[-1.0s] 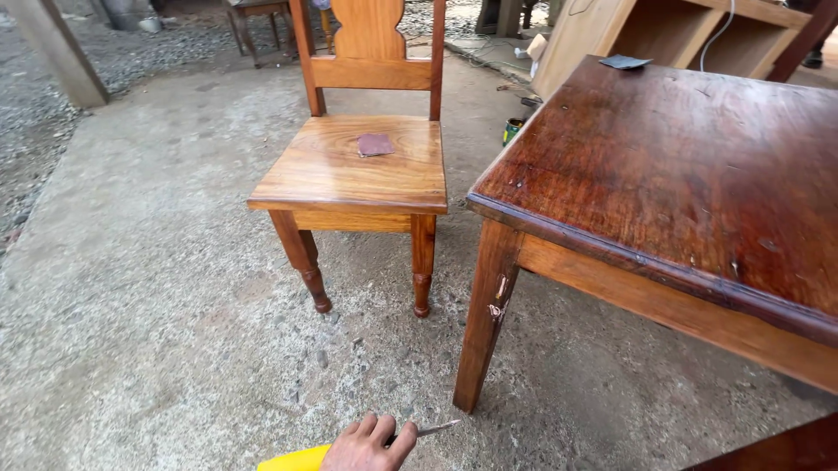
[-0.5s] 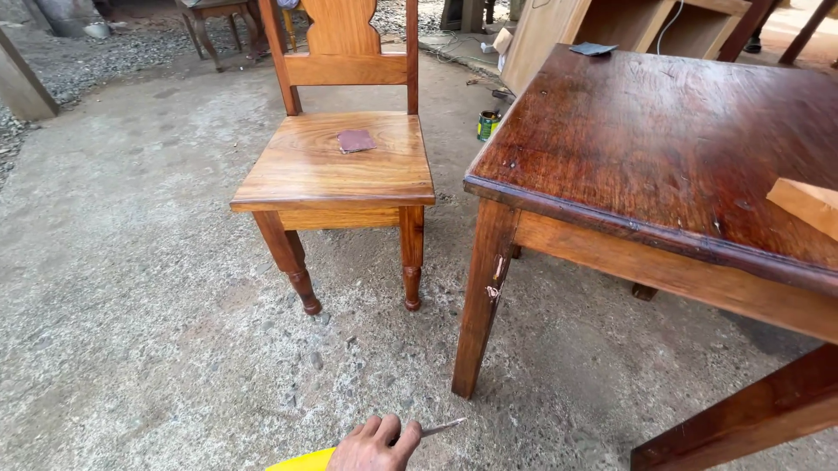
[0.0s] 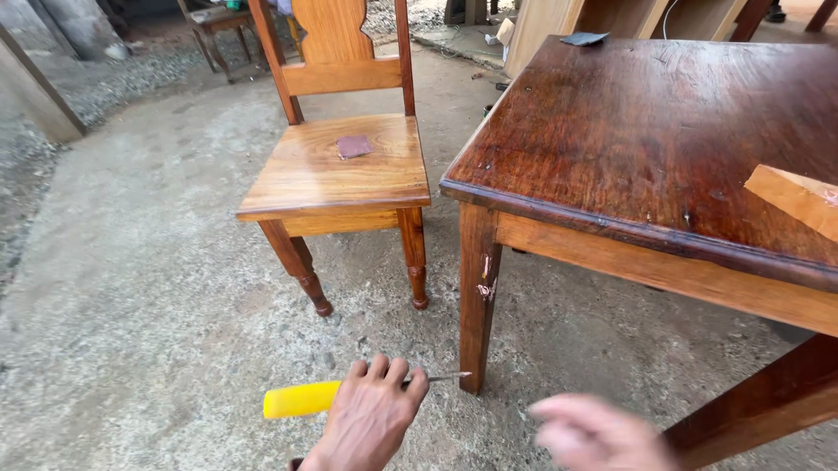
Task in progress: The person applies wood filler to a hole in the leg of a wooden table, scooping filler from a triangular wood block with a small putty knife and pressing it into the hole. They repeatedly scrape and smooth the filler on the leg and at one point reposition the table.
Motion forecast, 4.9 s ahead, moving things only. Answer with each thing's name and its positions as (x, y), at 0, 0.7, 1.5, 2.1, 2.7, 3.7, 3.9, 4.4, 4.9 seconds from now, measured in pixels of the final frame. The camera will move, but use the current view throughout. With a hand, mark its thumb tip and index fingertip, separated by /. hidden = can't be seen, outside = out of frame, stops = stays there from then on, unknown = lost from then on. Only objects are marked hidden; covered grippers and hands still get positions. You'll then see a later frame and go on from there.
yellow-handled putty knife: (360, 390) (405, 334) (424, 345) (422, 333) (412, 359) (436, 374) (433, 371) stops
left hand: (400, 399)/(409, 375) (444, 342)/(446, 316) (459, 349)/(451, 330) (462, 337)/(453, 320) (438, 366)/(448, 321) (452, 383)/(461, 339) (448, 380)/(460, 333) stops
right hand: (517, 449)/(503, 417) (461, 332)/(440, 323) (468, 333)/(453, 324) (468, 324)/(453, 317) (460, 334)/(443, 332) (455, 342)/(438, 356) (453, 338)/(434, 354) stops

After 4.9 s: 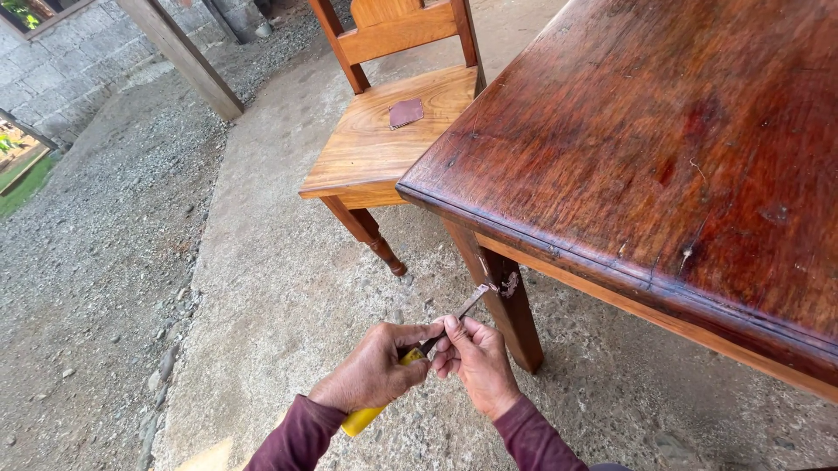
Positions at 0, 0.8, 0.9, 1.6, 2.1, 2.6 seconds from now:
yellow-handled putty knife: (416, 355) (436, 363) (436, 362) (437, 364) (435, 366) (431, 366)
left hand: (426, 366)/(445, 322) (449, 374)/(468, 330) (447, 374)/(468, 329) (448, 378)/(464, 335) (446, 381)/(461, 336) (440, 377)/(458, 339)
right hand: (452, 319)/(436, 333) (469, 328)/(453, 343) (469, 327)/(452, 343) (470, 325)/(455, 341) (466, 324)/(450, 341) (462, 329)/(448, 344)

